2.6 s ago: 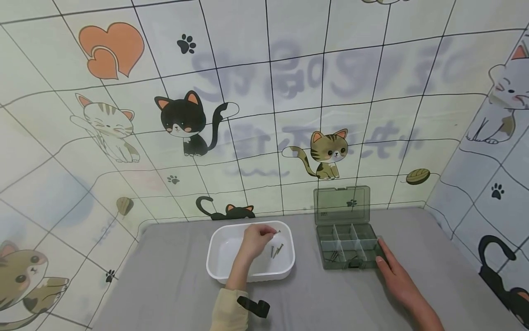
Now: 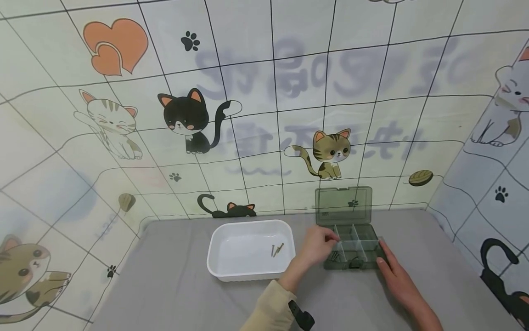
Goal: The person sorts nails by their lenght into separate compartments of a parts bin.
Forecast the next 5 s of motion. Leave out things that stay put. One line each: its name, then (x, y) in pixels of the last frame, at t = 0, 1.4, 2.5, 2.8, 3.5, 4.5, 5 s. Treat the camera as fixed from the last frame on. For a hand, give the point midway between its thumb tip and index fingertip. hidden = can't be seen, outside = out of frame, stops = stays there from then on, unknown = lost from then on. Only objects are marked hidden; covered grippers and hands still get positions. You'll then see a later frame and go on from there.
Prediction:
left hand: (341, 241) (350, 242) (308, 238) (287, 238) (275, 246) (275, 250) (274, 251)

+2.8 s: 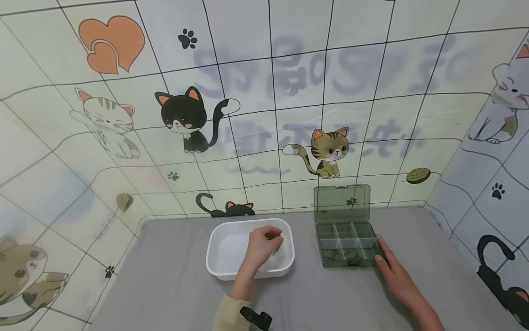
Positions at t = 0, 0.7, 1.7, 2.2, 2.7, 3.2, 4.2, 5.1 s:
small metal nail: (272, 249) (272, 249) (271, 247) (271, 245) (276, 243) (277, 239) (279, 236) (294, 232)
left hand: (286, 236) (274, 245) (274, 249) (273, 250) (277, 248) (278, 244) (279, 239) (293, 235)

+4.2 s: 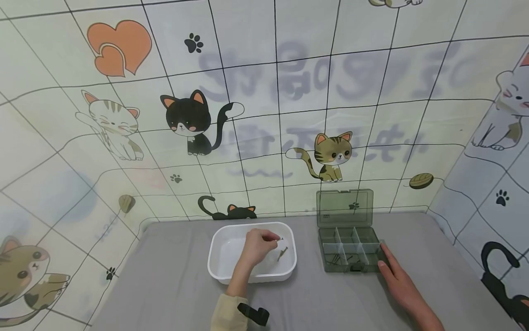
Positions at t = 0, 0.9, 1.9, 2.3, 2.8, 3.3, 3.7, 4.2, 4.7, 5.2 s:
small metal nail: (281, 239) (297, 236) (335, 245) (342, 246) (352, 247) hidden hidden hidden hidden hidden
left hand: (282, 242) (296, 238) (334, 249) (342, 250) (350, 249) (359, 249) (352, 248) (346, 246) (317, 243) (289, 242)

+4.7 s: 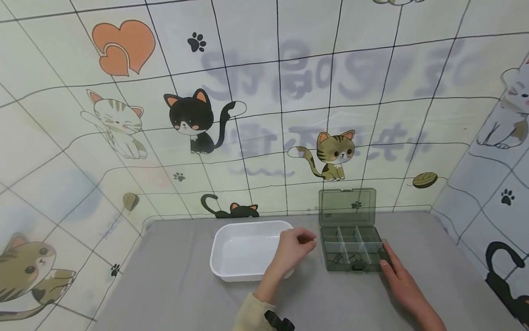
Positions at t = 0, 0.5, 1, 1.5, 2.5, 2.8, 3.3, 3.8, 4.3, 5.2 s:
small metal nail: (282, 254) (282, 254) (282, 254) (283, 252) (282, 255) (282, 255) (287, 249) (287, 243) (295, 241) (324, 243)
left hand: (319, 242) (291, 241) (286, 244) (287, 253) (285, 257) (285, 257) (289, 252) (288, 248) (296, 245) (326, 246)

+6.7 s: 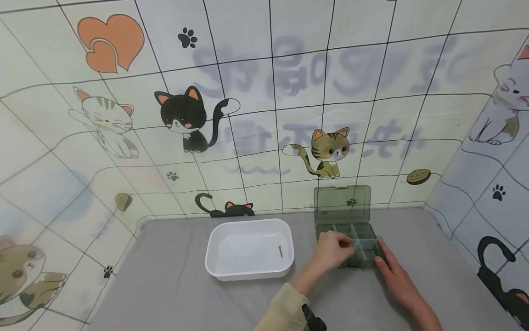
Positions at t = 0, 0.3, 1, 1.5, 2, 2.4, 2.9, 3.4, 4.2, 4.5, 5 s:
left hand: (357, 246) (350, 246) (328, 248) (297, 238) (278, 235) (280, 241) (283, 250) (284, 259) (286, 260) (284, 259) (283, 251)

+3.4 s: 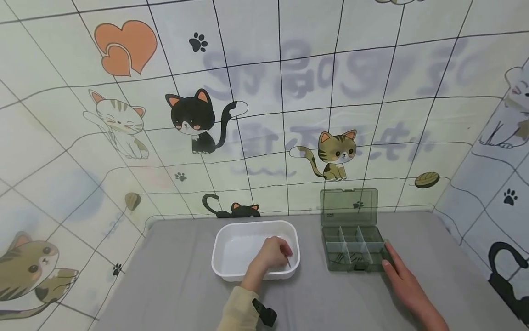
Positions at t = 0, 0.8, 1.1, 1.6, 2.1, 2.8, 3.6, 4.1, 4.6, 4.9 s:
small metal nail: (288, 261) (292, 260) (292, 259) (290, 251) (298, 242) (325, 238) (346, 240) (355, 244) hidden hidden
left hand: (290, 260) (292, 261) (290, 260) (289, 253) (298, 244) (325, 239) (348, 242) (357, 245) (358, 246) (352, 243)

